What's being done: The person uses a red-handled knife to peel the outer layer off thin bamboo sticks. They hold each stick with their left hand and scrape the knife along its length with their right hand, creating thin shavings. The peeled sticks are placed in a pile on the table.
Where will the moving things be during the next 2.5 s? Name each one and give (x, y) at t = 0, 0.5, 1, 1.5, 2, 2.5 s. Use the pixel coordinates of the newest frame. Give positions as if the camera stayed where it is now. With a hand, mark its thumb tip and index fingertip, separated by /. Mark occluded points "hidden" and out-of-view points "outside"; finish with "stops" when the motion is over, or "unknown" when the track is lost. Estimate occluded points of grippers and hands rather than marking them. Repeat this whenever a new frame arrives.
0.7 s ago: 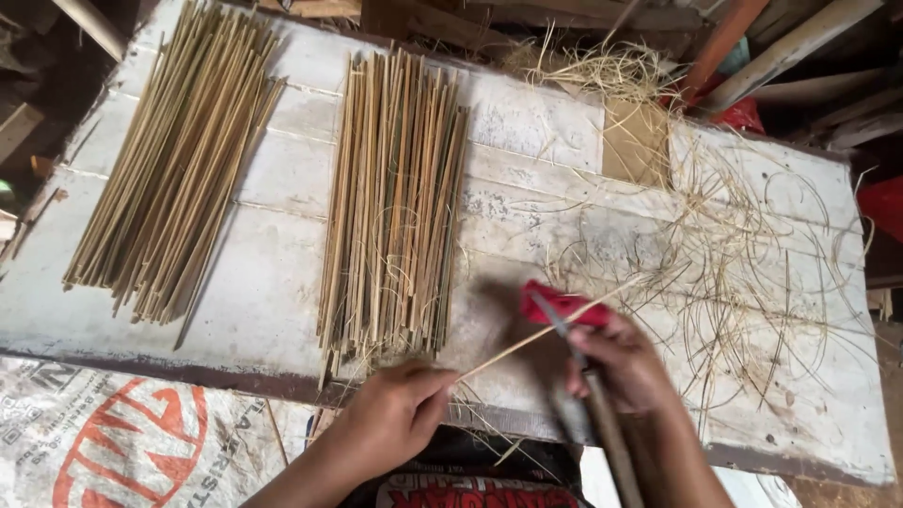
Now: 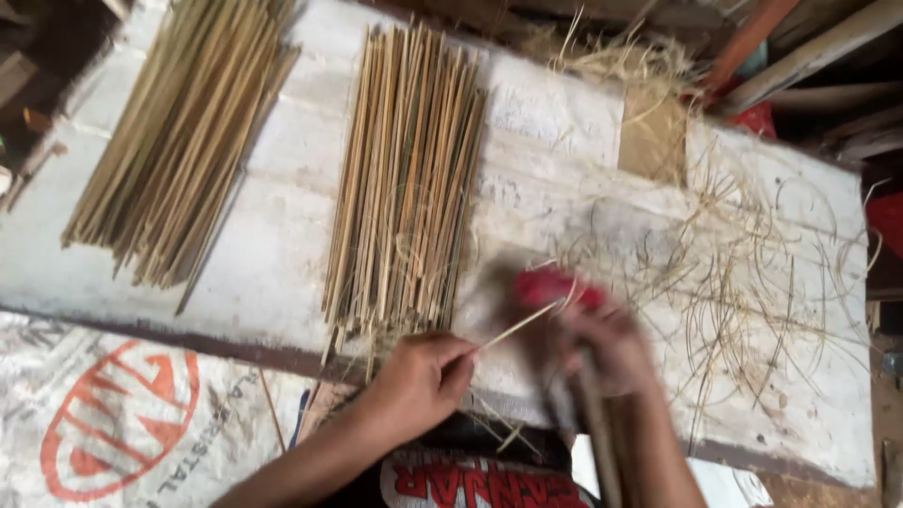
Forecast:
thin bamboo stick: (516, 326) (506, 328) (506, 332) (540, 291) (528, 301) (539, 296)
long-handled knife: (591, 391) (598, 380) (559, 383) (537, 380) (520, 380) (517, 382)
left hand: (468, 362)/(479, 367) (468, 355)/(472, 355) (473, 349)/(474, 348) (444, 352)/(450, 355) (448, 335)/(462, 332) (455, 331)/(464, 333)
right hand: (564, 313)/(556, 288) (583, 306)/(564, 270) (539, 335)/(537, 327) (505, 332)/(485, 302) (491, 345)/(473, 312) (490, 346)/(476, 325)

